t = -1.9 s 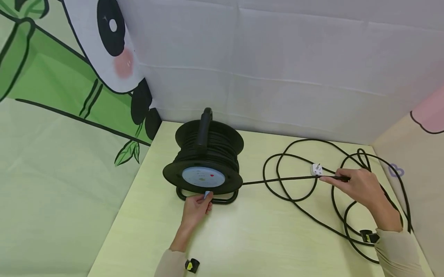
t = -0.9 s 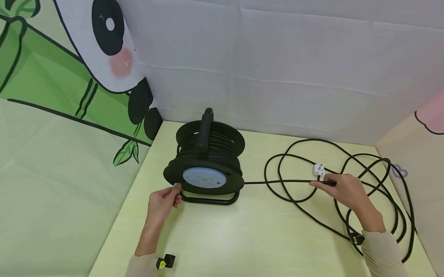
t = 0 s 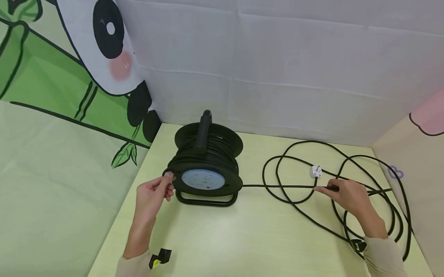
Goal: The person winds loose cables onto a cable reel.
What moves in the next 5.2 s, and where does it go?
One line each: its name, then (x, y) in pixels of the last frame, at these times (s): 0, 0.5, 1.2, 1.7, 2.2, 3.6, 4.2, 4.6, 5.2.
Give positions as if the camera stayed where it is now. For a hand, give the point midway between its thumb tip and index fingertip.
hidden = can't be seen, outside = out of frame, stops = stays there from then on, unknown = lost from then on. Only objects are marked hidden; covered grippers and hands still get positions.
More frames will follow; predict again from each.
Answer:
left hand: (167, 177) (175, 174) (197, 177) (216, 179) (237, 188) (195, 201) (170, 188) (169, 181) (176, 173)
right hand: (316, 192) (313, 193) (300, 192) (290, 190) (296, 186) (301, 189) (306, 188) (310, 185) (303, 187)

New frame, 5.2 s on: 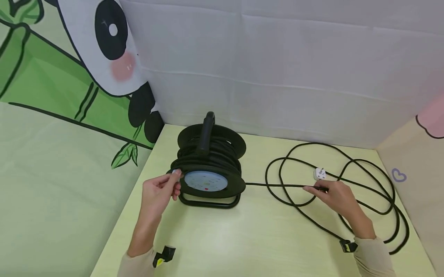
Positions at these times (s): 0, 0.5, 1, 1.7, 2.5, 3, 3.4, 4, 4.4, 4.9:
black cable reel: (207, 164) (207, 163) (203, 165) (199, 168) stops
black cable with white plug: (326, 189) (328, 190) (322, 192) (319, 197) (318, 194) (318, 192) (323, 192) (331, 193) (333, 195) (330, 198)
left hand: (175, 175) (193, 176) (207, 181) (228, 195) (226, 204) (211, 205) (188, 202) (170, 193) (161, 186) (162, 179)
right hand: (303, 191) (306, 193) (295, 196) (281, 198) (283, 195) (292, 194) (303, 194) (317, 197) (320, 200) (314, 202)

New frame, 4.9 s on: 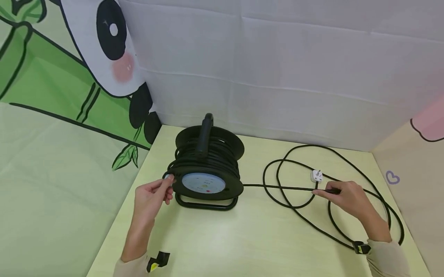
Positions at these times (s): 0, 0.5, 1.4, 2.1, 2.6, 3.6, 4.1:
black cable with white plug: (331, 191) (322, 192) (317, 192) (322, 183) (330, 181) (331, 184) (334, 188)
left hand: (168, 179) (177, 176) (204, 178) (225, 183) (239, 190) (210, 202) (190, 198)
right hand: (316, 195) (301, 196) (282, 198) (300, 187) (315, 183) (330, 189) (329, 193)

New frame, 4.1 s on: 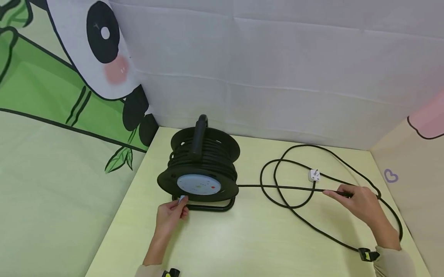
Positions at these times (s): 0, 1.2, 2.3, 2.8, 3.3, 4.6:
black cable with white plug: (330, 191) (326, 197) (316, 200) (310, 199) (309, 194) (317, 185)
left hand: (183, 200) (163, 185) (179, 178) (196, 180) (213, 187) (215, 205)
right hand: (324, 196) (314, 202) (300, 205) (285, 205) (285, 197) (303, 186)

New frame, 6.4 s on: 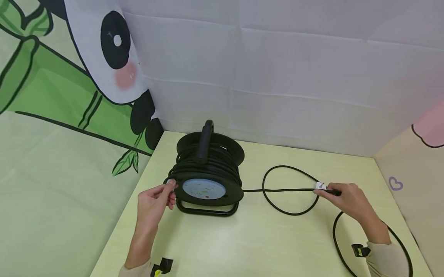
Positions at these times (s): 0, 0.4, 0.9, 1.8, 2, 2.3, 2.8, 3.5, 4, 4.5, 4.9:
black cable with white plug: (330, 192) (322, 192) (314, 192) (311, 196) (312, 194) (313, 193) (314, 191) (316, 190) (314, 190) (301, 192) (296, 192)
left hand: (170, 184) (178, 182) (194, 182) (226, 192) (232, 195) (236, 201) (237, 203) (213, 208) (191, 206) (172, 197) (166, 188)
right hand: (316, 195) (306, 195) (295, 196) (284, 200) (287, 198) (291, 197) (294, 194) (301, 193) (311, 196) (325, 201) (319, 199)

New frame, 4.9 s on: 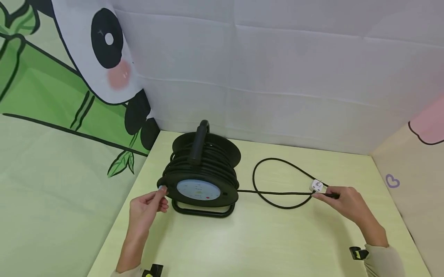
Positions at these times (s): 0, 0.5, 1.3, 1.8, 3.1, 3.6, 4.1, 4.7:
black cable with white plug: (293, 192) (288, 193) (284, 197) (282, 196) (319, 184) (314, 188) (310, 190) (305, 196)
left hand: (161, 190) (167, 184) (193, 185) (203, 190) (223, 210) (192, 208) (176, 203) (160, 195)
right hand: (316, 199) (305, 199) (284, 204) (283, 202) (317, 190) (322, 196) (324, 198) (314, 206)

